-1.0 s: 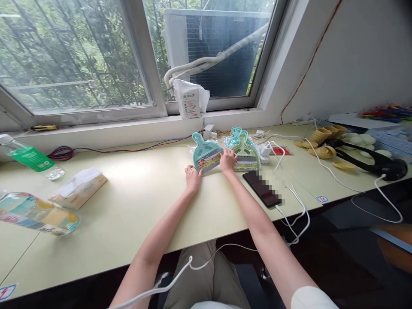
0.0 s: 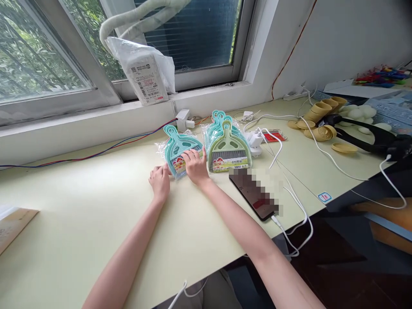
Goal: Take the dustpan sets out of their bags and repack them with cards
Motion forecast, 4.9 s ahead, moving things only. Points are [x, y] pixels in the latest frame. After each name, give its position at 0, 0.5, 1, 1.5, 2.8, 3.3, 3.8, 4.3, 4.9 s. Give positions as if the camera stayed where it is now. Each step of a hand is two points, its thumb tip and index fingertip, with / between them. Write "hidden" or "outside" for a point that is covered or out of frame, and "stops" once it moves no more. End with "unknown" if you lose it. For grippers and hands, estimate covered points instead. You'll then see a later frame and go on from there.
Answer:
teal dustpan: [181, 149] [182, 151] [182, 151] [126, 168] [137, 184] [133, 206] [137, 198] [141, 195] [111, 190]
teal hand brush: [180, 148] [180, 148] [180, 148] [125, 164] [136, 181] [132, 202] [135, 196] [140, 192] [111, 189]
colorful label card: [182, 160] [179, 165] [179, 165] [132, 183] [137, 204] [131, 224] [131, 222] [129, 223] [127, 231]
clear plastic bag: [180, 150] [181, 152] [181, 152] [125, 172] [130, 195] [109, 219] [73, 215] [67, 198] [35, 214]
left hand: [165, 165]/[170, 175] [152, 166]/[161, 168] [145, 175]/[156, 175] [116, 190]/[122, 178] [104, 193]/[120, 186] [77, 198]/[76, 187] [67, 205]/[64, 206] [91, 198]/[100, 197] [81, 196]/[92, 191]
right hand: [186, 161]/[179, 156] [173, 170]/[176, 154] [173, 177]/[173, 173] [126, 217]/[127, 209] [148, 196]/[155, 189] [145, 205]/[148, 198] [148, 199]/[154, 191] [152, 196]/[157, 191] [152, 207]/[151, 199]

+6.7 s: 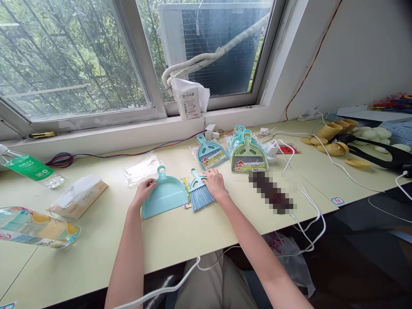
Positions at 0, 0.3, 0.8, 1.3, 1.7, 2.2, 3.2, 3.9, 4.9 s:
teal dustpan: [165, 194] [164, 191] [165, 186] [192, 195] [192, 197] [170, 173] [182, 173] stops
teal hand brush: [200, 191] [201, 192] [200, 190] [191, 192] [191, 194] [170, 172] [180, 170] stops
colorful label card: [186, 192] [186, 192] [186, 192] [184, 194] [183, 195] [182, 195] [180, 180] [183, 180] [183, 177]
left hand: [160, 182]/[160, 183] [156, 179]/[158, 178] [157, 175]/[160, 176] [186, 182]/[191, 179] [186, 183]/[190, 181] [161, 175]/[165, 172] [180, 179]/[177, 172] [179, 180]/[178, 172] [170, 176]/[172, 170]
right hand: [204, 180]/[203, 175] [207, 179]/[204, 178] [202, 172]/[201, 169] [196, 176]/[195, 170] [191, 181]/[191, 178] [187, 188]/[186, 181] [191, 177]/[204, 168] [189, 177]/[202, 169] [189, 178]/[192, 176]

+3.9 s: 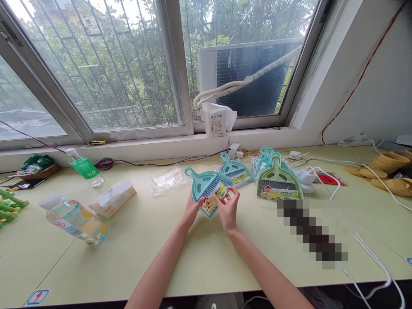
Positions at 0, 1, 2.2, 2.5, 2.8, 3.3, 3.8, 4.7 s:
teal dustpan: [209, 189] [209, 189] [208, 194] [209, 195] [207, 198] [207, 199] [211, 191] [220, 183]
teal hand brush: [207, 185] [207, 186] [206, 192] [207, 192] [204, 196] [205, 196] [209, 188] [218, 180]
colorful label card: [214, 198] [213, 195] [212, 200] [213, 201] [211, 203] [213, 204] [216, 197] [227, 194]
clear plastic bag: [169, 181] [169, 181] [173, 183] [176, 187] [172, 188] [174, 188] [195, 183] [217, 183]
left hand: [205, 196]/[203, 187] [195, 191]/[196, 184] [173, 196]/[178, 198] [175, 194]/[178, 189] [180, 195]/[182, 194] [177, 191]/[179, 189] [196, 191]/[183, 183] [215, 200]/[217, 194]
right hand: [215, 195]/[228, 188] [214, 196]/[216, 194] [214, 199]/[217, 196] [214, 199]/[217, 197] [213, 202]/[215, 198] [213, 202]/[214, 198] [217, 199]/[218, 196] [225, 193]/[227, 191]

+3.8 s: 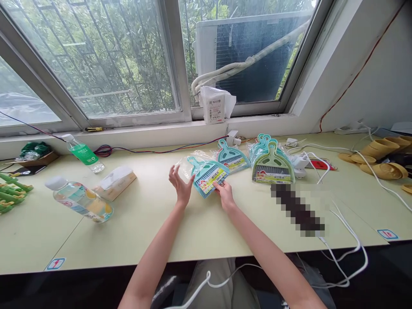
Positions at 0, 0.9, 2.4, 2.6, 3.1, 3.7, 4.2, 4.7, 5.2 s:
teal dustpan: [208, 175] [216, 168] [202, 169] [202, 170] [201, 169] [205, 170] [201, 168] [206, 168] [215, 166]
teal hand brush: [206, 173] [214, 165] [200, 166] [200, 168] [198, 167] [203, 167] [199, 165] [204, 166] [213, 163]
colorful label card: [212, 179] [220, 176] [207, 176] [206, 177] [205, 176] [210, 177] [205, 176] [210, 177] [217, 174]
clear plastic bag: [192, 167] [213, 167] [199, 169] [199, 171] [198, 170] [203, 170] [200, 167] [205, 168] [213, 167]
left hand: [193, 175]/[181, 167] [211, 183]/[213, 178] [196, 177]/[192, 172] [194, 177]/[191, 173] [194, 177]/[191, 172] [197, 178]/[195, 172] [194, 177]/[189, 167] [199, 178]/[201, 174] [214, 189]/[219, 180]
right hand: [213, 182]/[215, 180] [221, 177]/[222, 175] unknown

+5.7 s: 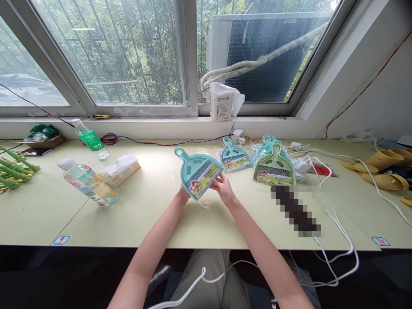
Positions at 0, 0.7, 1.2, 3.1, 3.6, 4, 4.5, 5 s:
teal dustpan: [199, 172] [208, 163] [203, 166] [181, 151] stops
teal hand brush: [196, 169] [207, 160] [202, 163] [181, 149] stops
colorful label card: [204, 179] [211, 170] [207, 173] [183, 155] stops
clear plastic bag: [199, 173] [208, 166] [204, 169] [181, 152] stops
teal dustpan: [234, 156] [234, 156] [234, 156] [234, 156] [234, 156] [235, 158] [231, 172] [202, 158]
teal hand brush: [233, 154] [233, 154] [233, 154] [233, 154] [233, 154] [234, 155] [230, 169] [201, 156]
colorful label card: [237, 162] [237, 162] [237, 162] [237, 162] [237, 162] [238, 164] [235, 178] [207, 164]
clear plastic bag: [234, 157] [234, 157] [234, 157] [234, 157] [234, 157] [235, 159] [231, 173] [202, 161]
left hand: [190, 167]/[204, 168] [202, 173]/[203, 170] [193, 174]/[194, 171] [174, 156]/[171, 156] [216, 160]/[215, 164] [220, 165]/[214, 164] [214, 168]/[216, 175] [189, 169]/[189, 166]
right hand: [213, 177]/[214, 173] [219, 170]/[218, 171] [222, 173]/[219, 172] [237, 172]/[244, 165] [224, 176]/[222, 166] [221, 176]/[217, 170] [214, 181]/[209, 183] [200, 190]/[201, 183]

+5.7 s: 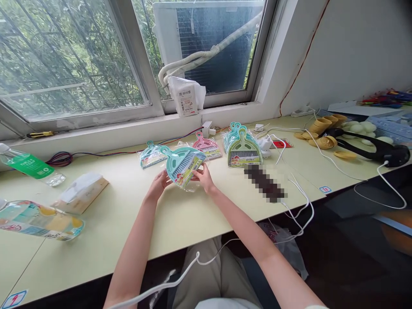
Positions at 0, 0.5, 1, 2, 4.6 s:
teal dustpan: [183, 164] [177, 175] [183, 168] [189, 181] [180, 179]
teal hand brush: [181, 161] [175, 173] [181, 166] [188, 179] [202, 174]
colorful label card: [189, 171] [187, 177] [191, 172] [218, 163] [218, 163]
clear plastic bag: [183, 168] [171, 174] [129, 177] stops
left hand: [167, 169]/[172, 169] [144, 166]/[137, 160] [121, 178]/[108, 178] [180, 172]/[184, 172] unknown
right hand: [192, 169]/[197, 165] [187, 176]/[187, 169] [194, 170]/[194, 164] [193, 169]/[192, 173] [206, 166]/[206, 167]

